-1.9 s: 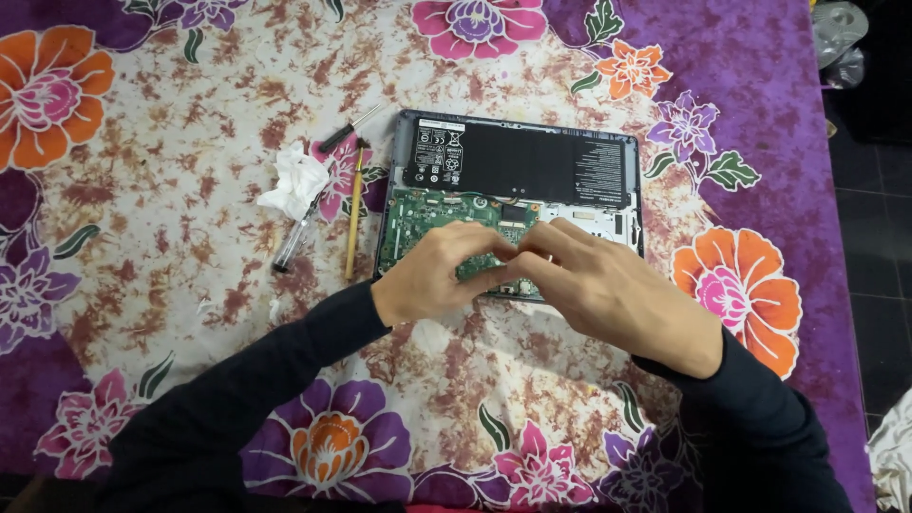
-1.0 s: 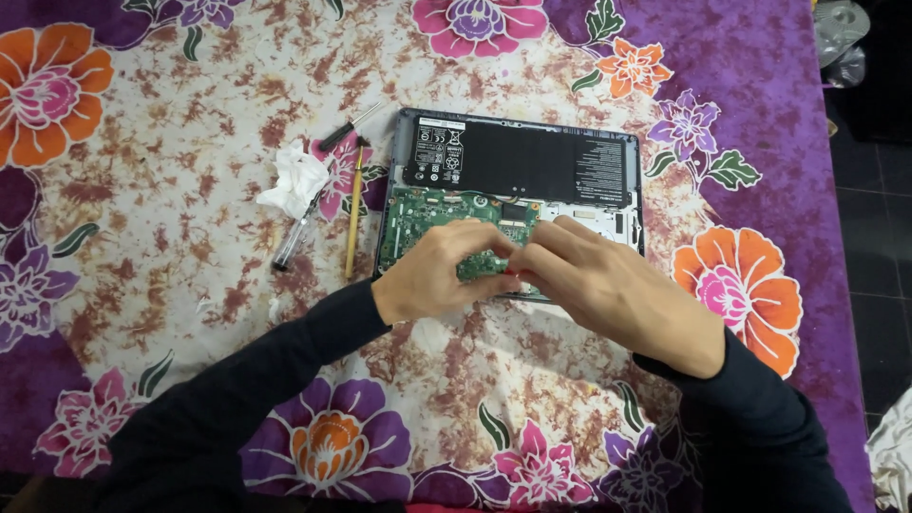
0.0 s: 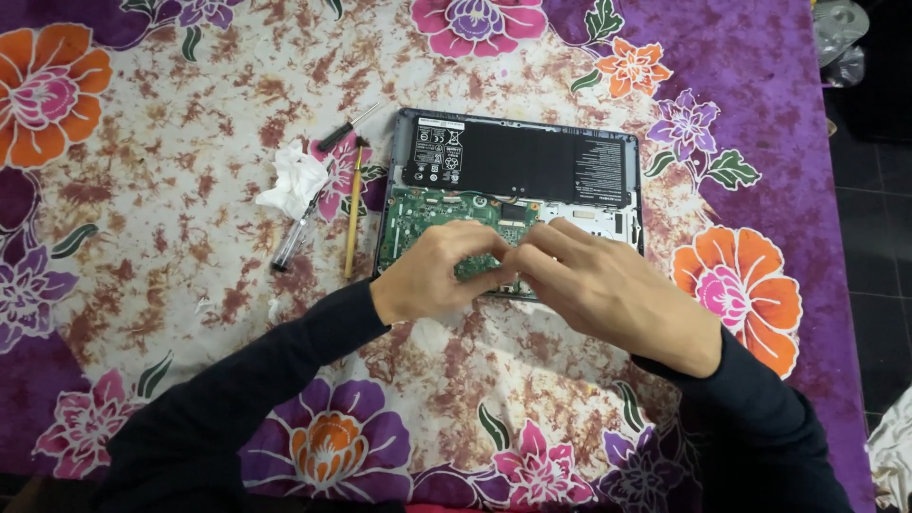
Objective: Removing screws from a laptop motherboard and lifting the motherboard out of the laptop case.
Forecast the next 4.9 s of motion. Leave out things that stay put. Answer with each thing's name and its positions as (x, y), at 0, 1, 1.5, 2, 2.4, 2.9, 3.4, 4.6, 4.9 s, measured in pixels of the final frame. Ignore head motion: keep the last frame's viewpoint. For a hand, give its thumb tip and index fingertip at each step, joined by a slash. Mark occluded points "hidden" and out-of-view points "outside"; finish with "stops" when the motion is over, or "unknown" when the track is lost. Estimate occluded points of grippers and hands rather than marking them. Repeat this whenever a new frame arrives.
red-handled screwdriver: hidden (556, 240) (564, 229) (538, 237) (527, 234) (517, 232) (416, 226) (380, 238) (386, 246)
left hand: (517, 274)/(511, 269) (506, 262)/(512, 236) (499, 244)/(497, 239) (503, 250)/(504, 235) (475, 212)/(480, 217) (378, 199)/(395, 202) (362, 231)/(375, 230) (379, 258)/(380, 237) (372, 251)/(376, 238)
right hand: (524, 268)/(524, 277) (550, 254)/(563, 239) (559, 241)/(574, 229) (529, 251)/(544, 236) (529, 244)/(538, 231) (519, 236)/(531, 223) (416, 242)/(413, 220) (370, 255)/(359, 234) (366, 252)/(358, 255)

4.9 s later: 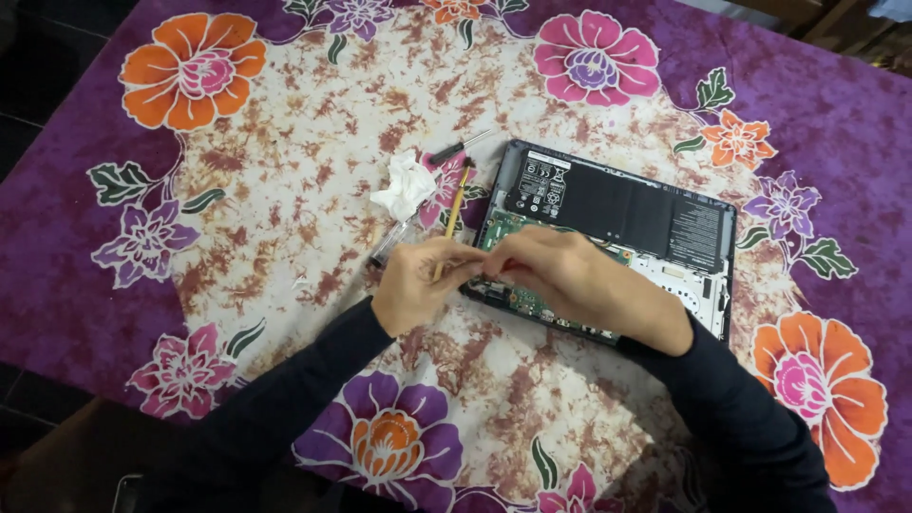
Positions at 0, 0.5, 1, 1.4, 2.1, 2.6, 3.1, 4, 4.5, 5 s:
red-handled screwdriver: (507, 265) (491, 260) (487, 271) (483, 270) hidden hidden hidden (485, 273) (482, 272) hidden
left hand: (483, 266)/(489, 255) (489, 273)/(482, 258) (494, 280)/(494, 260) (495, 286)/(491, 260) (488, 280)/(484, 261) (496, 281)/(492, 262) (490, 274)/(493, 263) (491, 282)/(486, 262) (497, 286)/(489, 264) (489, 275)/(487, 270)
right hand: (500, 268)/(493, 269) (476, 266)/(478, 262) (477, 268)/(499, 278) (479, 263)/(489, 276) (468, 268)/(483, 274) (482, 263)/(494, 274) (481, 264)/(487, 278) (480, 271)/(490, 274) (486, 270)/(497, 277) (480, 265)/(487, 277)

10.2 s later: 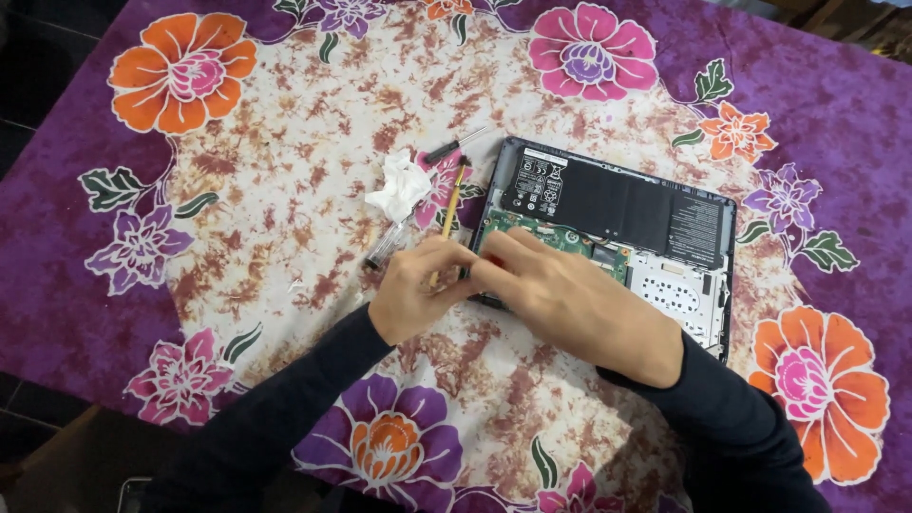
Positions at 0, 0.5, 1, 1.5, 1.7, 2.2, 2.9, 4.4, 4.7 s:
red-handled screwdriver: (494, 261) (487, 268) (480, 275) (480, 278) hidden hidden hidden (522, 253) (512, 252)
left hand: (488, 278)/(483, 270) (485, 283)/(477, 273) (485, 280)/(480, 265) (489, 284)/(478, 267) (491, 286)/(488, 267) (491, 282)/(490, 272) (494, 284)/(491, 250) (480, 268)/(480, 259) (482, 268)/(483, 242)
right hand: (488, 271)/(486, 288) (478, 269)/(487, 284) (472, 276)/(484, 276) (473, 277)/(483, 278) (482, 272)/(486, 276) (488, 272)/(487, 281) (477, 274)/(497, 280) (511, 258)/(534, 253) (505, 258)/(526, 253)

